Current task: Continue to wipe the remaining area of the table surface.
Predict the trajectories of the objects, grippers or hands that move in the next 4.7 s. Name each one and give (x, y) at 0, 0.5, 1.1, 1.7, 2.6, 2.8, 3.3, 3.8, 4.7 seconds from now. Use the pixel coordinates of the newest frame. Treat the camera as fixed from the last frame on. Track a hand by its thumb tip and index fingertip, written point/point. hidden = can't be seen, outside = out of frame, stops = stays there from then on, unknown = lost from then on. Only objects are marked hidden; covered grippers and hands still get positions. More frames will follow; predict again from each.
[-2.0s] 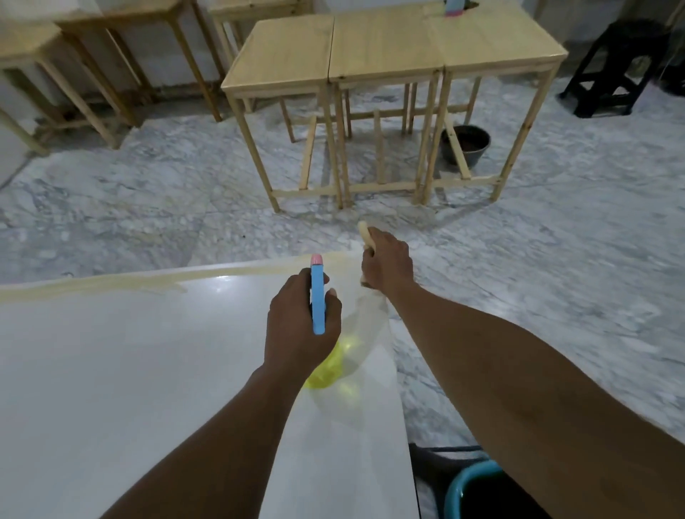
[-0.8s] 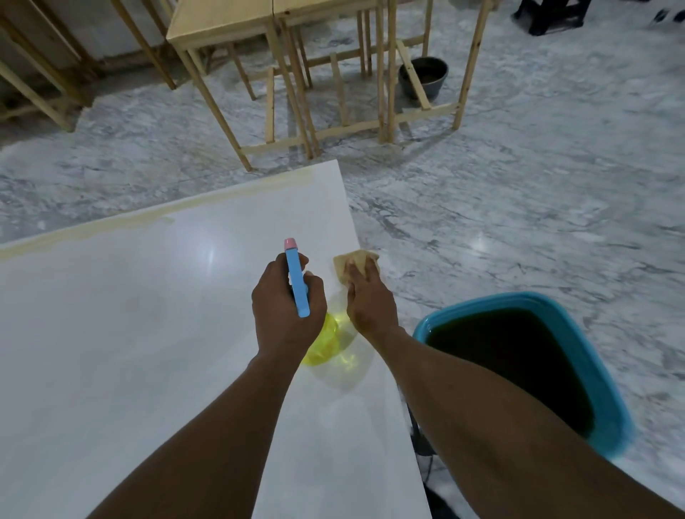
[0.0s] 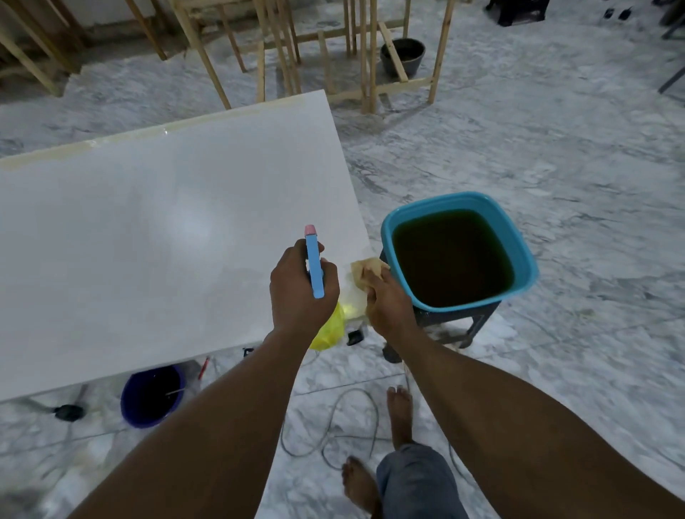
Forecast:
yellow spray bottle with blue trigger head: (319, 292) (352, 319) (570, 304) (613, 130) (558, 9) (507, 22) outside outside outside
tan folded cleaning cloth: (368, 273) (422, 344) (668, 282) outside outside outside outside outside outside
left hand: (323, 260)/(321, 250) (364, 285)/(364, 277) (601, 250)/(595, 240) (642, 86)/(630, 87) outside outside outside outside outside
right hand: (371, 289)/(367, 270) (409, 313)/(409, 328) outside/(623, 252) outside outside outside outside outside outside

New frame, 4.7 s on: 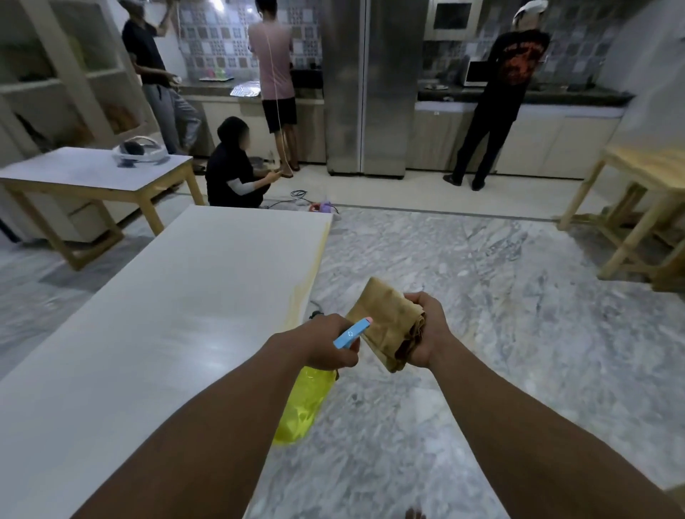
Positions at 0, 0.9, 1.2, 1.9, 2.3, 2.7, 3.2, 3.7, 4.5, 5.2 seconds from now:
yellow spray bottle with blue trigger head: (318, 377) (321, 246) (306, 232) (294, 206) (290, 211) (282, 224) (262, 258) (248, 288) (246, 321) (237, 313)
tan folded cleaning cloth: (387, 322) (353, 219) (340, 213) (326, 216) (325, 216) (323, 226) (312, 262) (300, 296) (300, 289) (292, 292)
left hand: (353, 357)/(351, 352) (338, 236)/(335, 233) (319, 217)/(318, 217) (299, 198)/(296, 195) (293, 203)/(290, 201) (285, 214)/(283, 211) (266, 245)/(263, 240) (251, 273)/(247, 267) (265, 303)/(262, 303) (251, 296)/(251, 294)
right hand: (401, 298)/(379, 307) (360, 207)/(349, 211) (346, 202)/(336, 206) (317, 222)/(324, 219) (317, 220)/(322, 214) (315, 228)/(322, 223) (303, 266)/(312, 259) (289, 303)/(299, 292) (307, 273)/(294, 279) (284, 279)/(293, 275)

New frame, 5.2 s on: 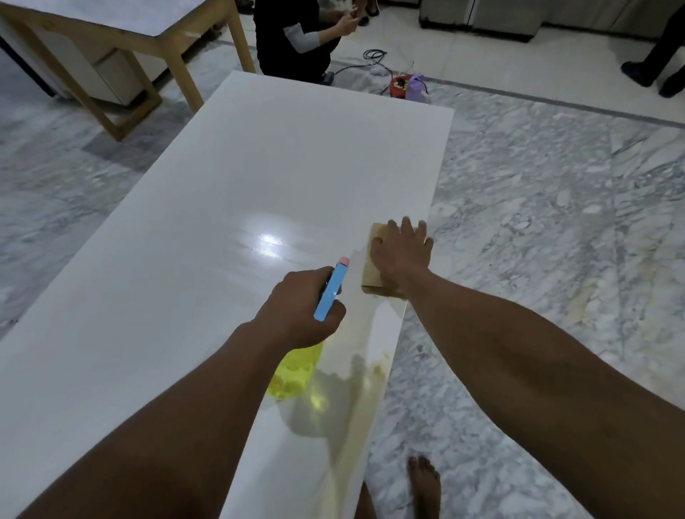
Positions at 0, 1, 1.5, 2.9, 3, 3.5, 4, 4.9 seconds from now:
yellow spray bottle with blue trigger head: (310, 332) (267, 454) outside outside outside outside outside outside
tan folded cleaning cloth: (387, 260) (371, 373) (345, 461) outside outside outside outside outside
left hand: (335, 299)/(335, 295) (294, 420)/(294, 400) outside outside outside outside outside outside
right hand: (380, 240)/(390, 229) (344, 379)/(363, 341) (313, 466)/(334, 422) outside outside outside outside outside

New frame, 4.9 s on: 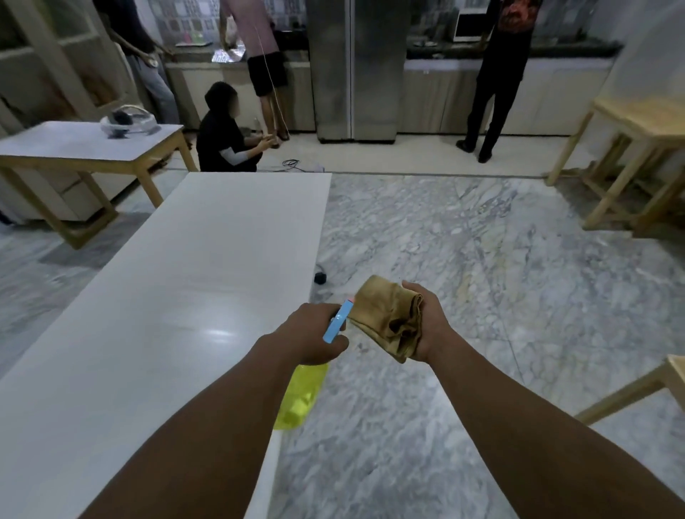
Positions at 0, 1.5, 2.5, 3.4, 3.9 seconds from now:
yellow spray bottle with blue trigger head: (316, 364) (323, 156) (304, 183) (282, 255) (260, 334)
tan folded cleaning cloth: (386, 317) (338, 175) (323, 199) (308, 272) (295, 336)
left hand: (342, 337)/(340, 331) (331, 149)/(327, 151) (308, 175)/(306, 172) (286, 242)/(284, 236) (265, 313)/(261, 305)
right hand: (401, 283)/(373, 297) (339, 168)/(339, 167) (322, 200)/(324, 192) (306, 273)/(310, 261) (293, 339)/(298, 319)

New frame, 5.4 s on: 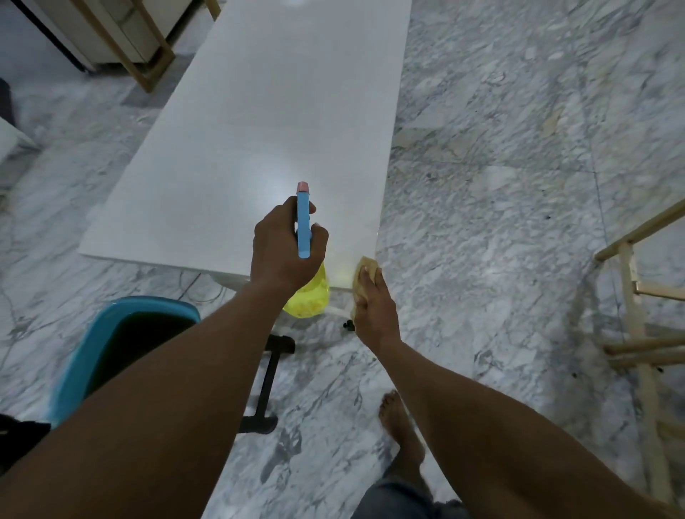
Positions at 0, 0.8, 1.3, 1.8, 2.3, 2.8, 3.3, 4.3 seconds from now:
yellow spray bottle with blue trigger head: (304, 253) (89, 350) outside outside outside outside (38, 109) (91, 160)
tan folded cleaning cloth: (365, 277) (215, 322) (63, 324) outside outside outside (69, 147) (120, 231)
left hand: (315, 225)/(312, 211) (100, 308)/(102, 289) outside outside outside outside (41, 95)/(58, 88) (87, 163)/(106, 159)
right hand: (361, 295)/(364, 267) (210, 257)/(203, 302) (67, 284)/(58, 300) outside outside outside (60, 141)/(84, 140) (101, 221)/(125, 228)

